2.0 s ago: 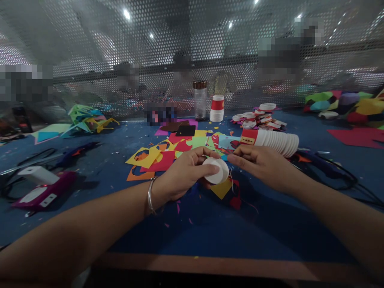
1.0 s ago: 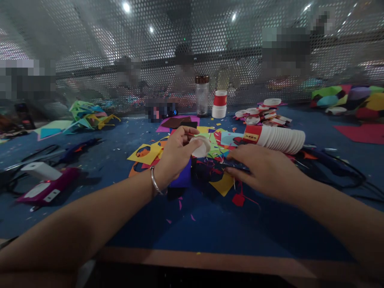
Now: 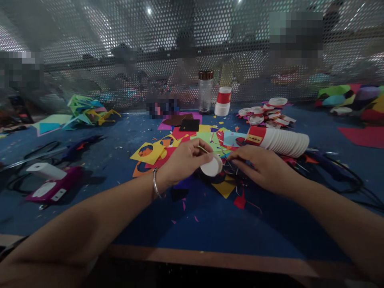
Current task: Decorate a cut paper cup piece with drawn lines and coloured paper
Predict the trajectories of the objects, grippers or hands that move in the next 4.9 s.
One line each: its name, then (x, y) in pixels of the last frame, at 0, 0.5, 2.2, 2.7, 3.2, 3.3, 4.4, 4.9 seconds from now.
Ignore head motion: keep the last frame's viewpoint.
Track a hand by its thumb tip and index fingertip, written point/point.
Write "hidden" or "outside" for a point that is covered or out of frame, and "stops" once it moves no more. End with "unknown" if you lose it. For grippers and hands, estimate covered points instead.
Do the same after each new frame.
white paper cup bottom: (211, 165) (220, 198) stops
small black paper square: hidden hidden (209, 150) (217, 161) (220, 165) (224, 169) stops
blue hot glue gun: (329, 164) (329, 164) hidden hidden hidden (305, 175) (296, 189) (296, 189)
left hand: (215, 158)/(211, 154) (212, 175)/(208, 169) (206, 148)/(204, 148) (216, 161)/(215, 155) (221, 171)/(222, 160) (224, 177)/(226, 163) (226, 182)/(229, 167) (227, 181)/(229, 167)
right hand: (234, 161)/(227, 163) (249, 151)/(242, 154) unknown

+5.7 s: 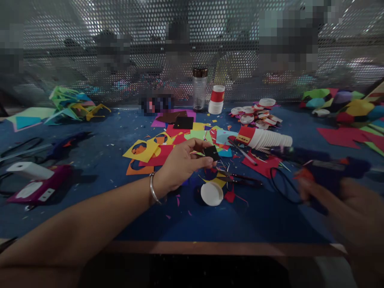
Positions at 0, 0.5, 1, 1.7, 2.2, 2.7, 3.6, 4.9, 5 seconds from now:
small black paper square: (211, 154) (206, 147) (203, 143) (197, 141) (197, 143) (203, 152) (207, 161) (210, 159) (210, 158)
blue hot glue gun: (327, 168) hidden hidden (306, 163) stops
dark blue paper strip: hidden hidden hidden hidden hidden hidden (215, 159) (219, 155) (221, 151)
left hand: (214, 161)/(210, 147) (209, 155)/(204, 142) (203, 149)/(199, 138) (199, 146)/(195, 135) (200, 147)/(196, 136) (203, 160)/(206, 148) (211, 165)/(211, 157) (214, 164)/(209, 159) (215, 162)/(207, 157)

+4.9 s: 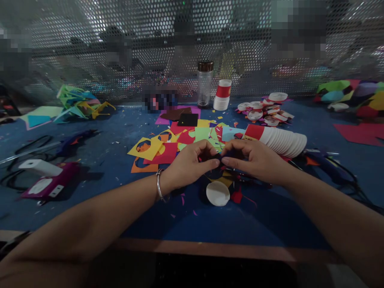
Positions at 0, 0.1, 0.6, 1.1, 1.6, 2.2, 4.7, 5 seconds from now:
small black paper square: (216, 158) (216, 157) (218, 158) (219, 158) (219, 159) (218, 155) (219, 151) (222, 156)
dark blue paper strip: (226, 154) (228, 150) (226, 147) (225, 146) (223, 146) (218, 144) (209, 144) (212, 148)
left hand: (221, 163)/(215, 158) (222, 162)/(213, 156) (224, 161)/(216, 156) (226, 164)/(216, 157) (226, 164)/(215, 157) (219, 155)/(214, 149) (217, 153)/(216, 159) (222, 162)/(220, 164)
right hand: (220, 162)/(222, 161) (220, 159)/(222, 158) (221, 156)/(232, 162) (222, 156)/(230, 160) (220, 156)/(228, 160) (221, 156)/(226, 160) unknown

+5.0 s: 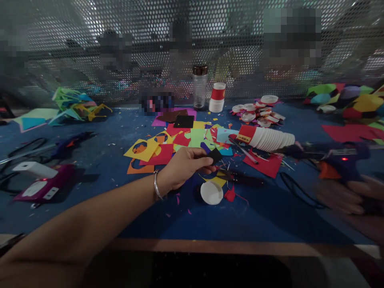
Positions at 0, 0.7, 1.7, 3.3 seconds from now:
blue hot glue gun: hidden (275, 165) (282, 165) (273, 176)
left hand: (215, 162)/(213, 164) (218, 169)/(214, 158) (217, 164)/(210, 155) (217, 166)/(210, 159)

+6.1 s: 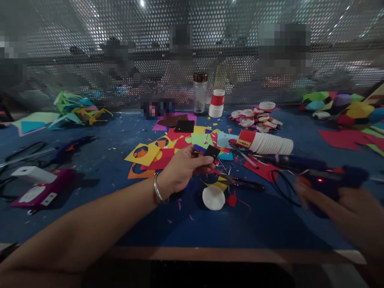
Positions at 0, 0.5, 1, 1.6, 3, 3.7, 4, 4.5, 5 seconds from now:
small black paper square: (212, 153) (206, 148) (203, 146) (193, 138) (201, 145) (205, 148) (208, 151) (208, 152) (209, 154)
blue hot glue gun: (324, 176) (330, 157) (320, 161) (309, 166) stops
dark blue paper strip: (200, 149) (194, 144) (193, 143) (183, 136) (189, 143) (194, 144) (196, 146) (197, 147) (199, 148)
dark blue paper strip: hidden hidden hidden hidden hidden (215, 153) (216, 154) (217, 156) (217, 165)
left hand: (215, 159)/(207, 155) (209, 154)/(202, 150) (206, 151)/(198, 148) (198, 144)/(190, 139) (207, 149)/(195, 144) (207, 155)/(204, 150) (209, 157)/(205, 154) (209, 158)/(204, 154) (212, 162)/(209, 155)
right hand: (295, 182)/(311, 212) (305, 157)/(327, 179) (284, 167)/(287, 172) (194, 185)/(195, 181) (208, 157)/(208, 154) (212, 154)/(214, 153) (212, 155)/(215, 150) (211, 158)/(214, 152) (210, 159)/(213, 152)

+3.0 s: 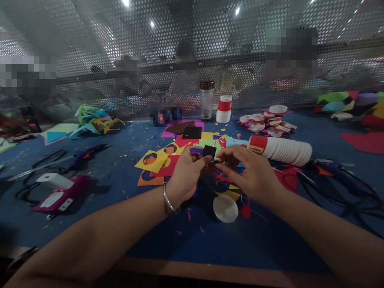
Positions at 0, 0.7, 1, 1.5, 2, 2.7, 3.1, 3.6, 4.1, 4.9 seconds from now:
white paper cup bottom: (226, 209) (226, 209) (226, 209) (226, 209) (226, 209) (226, 209) (226, 209) (226, 209) (226, 207) (216, 163)
small black paper square: (209, 152) (214, 155) (217, 158) (217, 159) (219, 162) (222, 163) (221, 161) (221, 160) (223, 158) hidden
dark blue paper strip: (197, 150) (203, 151) (205, 153) (205, 154) (208, 156) (211, 157) (210, 158) (209, 155) (212, 150) hidden
dark blue paper strip: hidden (225, 161) (226, 162) (227, 163) (227, 173) (229, 174) (229, 165) hidden hidden hidden
left hand: (216, 156)/(203, 151) (217, 163)/(213, 158) (219, 165)/(214, 161) (219, 165)/(214, 161) (222, 169)/(218, 162) (230, 173)/(221, 165) (227, 167)/(220, 164) (227, 165)/(219, 164) (227, 229)/(227, 197) (228, 176)/(211, 160)
right hand: (218, 164)/(217, 161) (222, 161)/(224, 160) (221, 163)/(224, 157) (221, 166)/(223, 159) (220, 167)/(223, 159) (220, 169)/(223, 161) (221, 169)/(225, 166) (221, 167)/(229, 169) (224, 164)/(234, 166) (229, 164)/(227, 166)

